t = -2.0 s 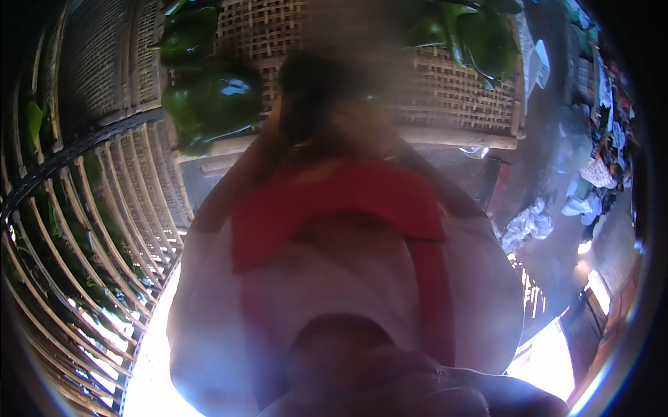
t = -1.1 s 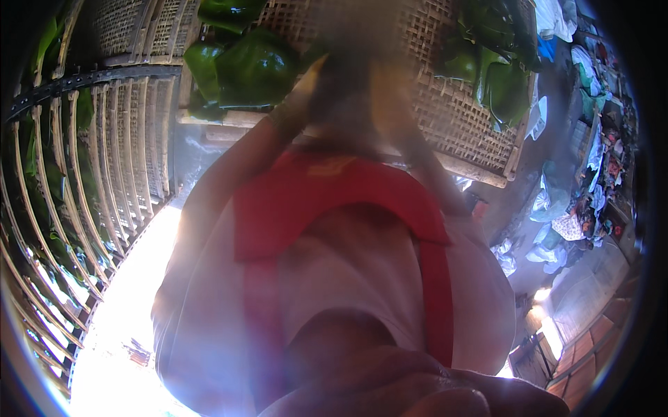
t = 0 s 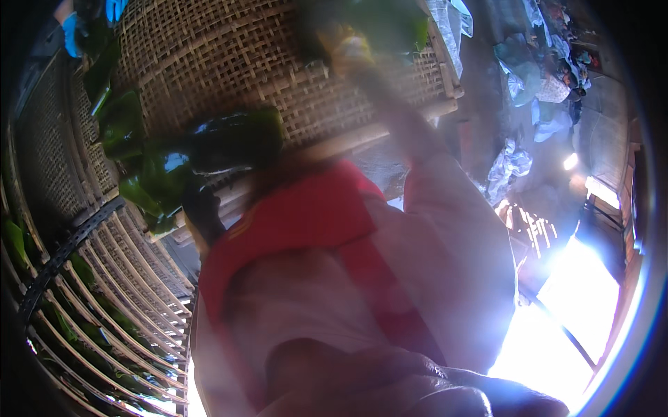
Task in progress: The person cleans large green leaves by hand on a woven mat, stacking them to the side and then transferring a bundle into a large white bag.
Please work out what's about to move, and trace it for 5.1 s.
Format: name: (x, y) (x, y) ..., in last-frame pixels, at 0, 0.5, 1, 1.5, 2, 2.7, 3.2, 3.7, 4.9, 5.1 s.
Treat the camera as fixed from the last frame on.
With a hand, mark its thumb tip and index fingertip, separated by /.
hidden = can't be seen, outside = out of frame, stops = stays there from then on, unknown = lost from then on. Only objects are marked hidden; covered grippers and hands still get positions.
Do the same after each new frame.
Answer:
long glossy dark green leaf: (232, 141) (201, 149) stops
broad glossy green leaf: (334, 31) (273, 73) (242, 114) (201, 114) (156, 107) stops
rounded dark green leaf: hidden hidden hidden hidden (299, 5) (285, 75) (242, 85) (222, 76) stops
small green leaf: hidden hidden hidden hidden hidden hidden hidden (371, 28) (322, 107) (314, 113)
left hand: (212, 180)/(206, 166) (237, 80)/(255, 49) (170, 104)/(180, 81) (160, 153)/(156, 134) (197, 160)/(195, 139) (276, 86)/(288, 68) (238, 125)/(223, 100) (264, 143)/(259, 120) (292, 120)/(298, 99) (274, 115)/(274, 94)
right hand: (337, 50)/(325, 29) (310, 34)/(291, 19) (270, 76)/(247, 68) (173, 55)/(154, 61) (282, 41)/(277, 14) (317, 110)/(311, 87) (250, 57)/(237, 56) (382, 41)/(388, 22) (344, 105)/(334, 95) (371, 98)/(359, 95)

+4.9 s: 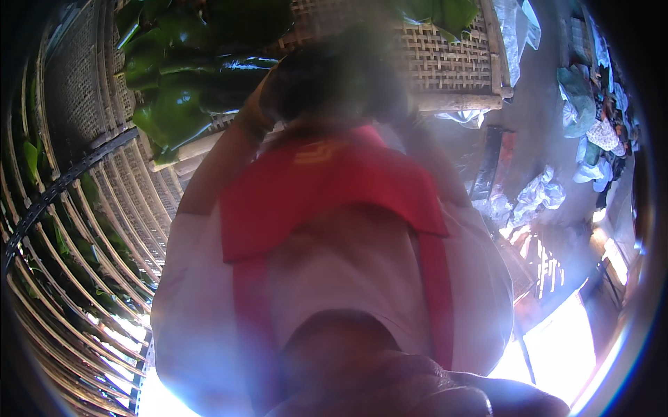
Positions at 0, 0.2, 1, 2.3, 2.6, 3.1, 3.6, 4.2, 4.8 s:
small dark green leaf: hidden hidden outside (390, 66) (382, 72) (378, 69) (371, 63) (370, 70) (368, 78)
wide dark green leaf: hidden hidden hidden hidden hidden hidden outside (374, 45) (338, 29)
left hand: (309, 70)/(323, 51) (290, 61)/(298, 41) (303, 84)/(303, 63) (360, 86)/(363, 66) (360, 81)/(355, 61) (374, 102)/(384, 87) (384, 79)/(370, 43) (330, 59)/(338, 31) (313, 51)/(302, 26)
right hand: (377, 70)/(365, 55) (409, 71)/(396, 64) (426, 7)/outside (419, 56)/(399, 42) (415, 60)/(401, 51) (426, 60)/(423, 31) (417, 17)/outside (395, 31)/(379, 18) (462, 21)/(472, 10)

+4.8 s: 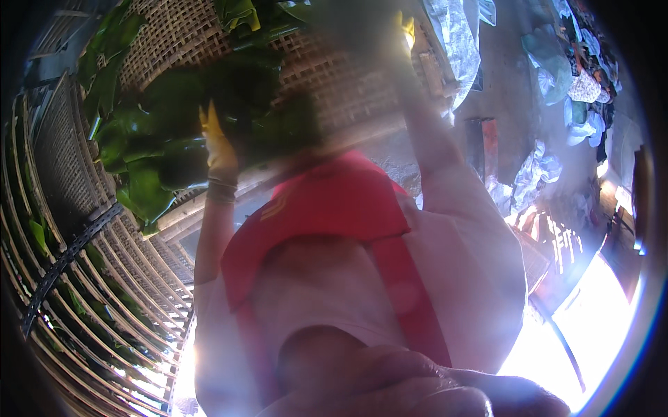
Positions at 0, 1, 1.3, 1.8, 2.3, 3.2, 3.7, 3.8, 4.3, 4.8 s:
large green leaf: (360, 26) (327, 55) (324, 92) (348, 97) (355, 88) (355, 88) (368, 91) (368, 91) (381, 71) (392, 71)
left hand: (235, 117)/(217, 98) (301, 70)/(309, 48) (277, 108)/(288, 86) (301, 94)/(314, 88) (283, 48)/(266, 14) (324, 63)/(321, 40) (316, 118)/(325, 96) (321, 114)/(334, 92) (342, 115)/(354, 93) (266, 102)/(250, 75)
right hand: (384, 26)/(392, 9) (333, 82)/(314, 68) (343, 89)/(341, 61) (388, 77)/(387, 62) (324, 26)/(312, 7) (415, 21)/(405, 3) (393, 77)/(381, 43) (401, 79)/(384, 52) (410, 84)/(395, 60) (309, 11)/outside

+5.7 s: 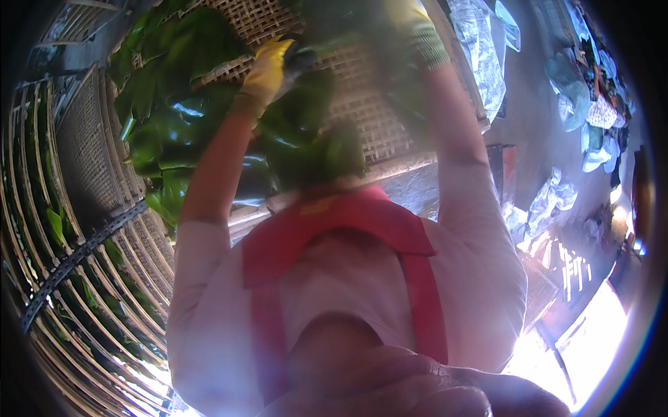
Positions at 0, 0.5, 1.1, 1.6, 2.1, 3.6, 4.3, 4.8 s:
woven bamboo tray: (287, 78) (287, 78) (287, 78) (287, 78) (287, 78) (289, 72) (259, 77) (249, 75)
wet green leaf: (350, 23) (350, 91) (368, 123) (315, 121) stops
light green pointed leaf: hidden hidden hidden (318, 18) (303, 60) (213, 70) stops
left hand: (306, 61)/(305, 46) (277, 73)/(297, 54) (338, 73)/(347, 59) (291, 30)/(298, 27) (266, 56)/(278, 41) (174, 157)/(160, 147) (175, 212)/(170, 205) (144, 215)/(151, 205)
right hand: outside (371, 101)/(360, 84) (382, 182)/(377, 164) (337, 17)/outside (331, 44)/(318, 32) (462, 61)/(463, 53) (425, 27)/(426, 23) (400, 59)/(399, 57)

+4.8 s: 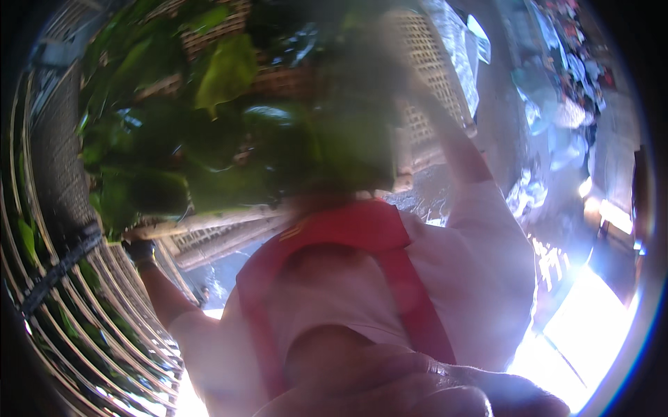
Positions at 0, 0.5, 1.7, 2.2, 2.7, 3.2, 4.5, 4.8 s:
shiny dark green leaf: hidden hidden (345, 59) (331, 69) (344, 54) (328, 67) (322, 52) (295, 50)
left hand: (122, 237)/(128, 226) (114, 228)/(115, 231) (308, 77)/(297, 62) (313, 96)/(307, 69) (314, 85)/(314, 63) (285, 63)/(278, 39) (312, 43)/(312, 30) (288, 56)/(289, 37)
right hand: (390, 71)/(388, 70) (325, 12)/outside (418, 38)/(417, 23) (354, 46)/(350, 27) outside (420, 18)/(414, 6) (351, 0)/outside (327, 71)/(312, 48)

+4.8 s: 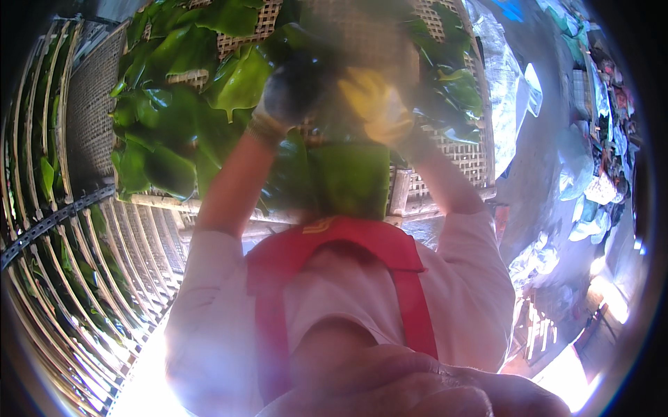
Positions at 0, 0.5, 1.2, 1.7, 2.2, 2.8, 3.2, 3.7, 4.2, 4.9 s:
shiny dark green leaf: (329, 73) (326, 85) (344, 99) (343, 109) (336, 111) (336, 113) (348, 109) stops
folded green leaf: hidden hidden hidden hidden hidden (329, 21) (315, 39) (320, 56) (367, 30) (376, 59)
left hand: (317, 80)/(323, 59) (290, 105)/(298, 93) (300, 117)/(304, 93) (306, 116)/(330, 99) (293, 136)/(295, 114) (298, 131)/(303, 123) (298, 81)/(288, 43) (302, 42)/(305, 22) outside (346, 48)/(354, 37)
right hand: (353, 104)/(341, 78) (360, 106)/(345, 84) (357, 109)/(353, 79) (360, 105)/(336, 88) (335, 46)/(320, 31) outside outside (367, 44)/(349, 30) (412, 33)/(386, 6) (426, 18)/(422, 12)

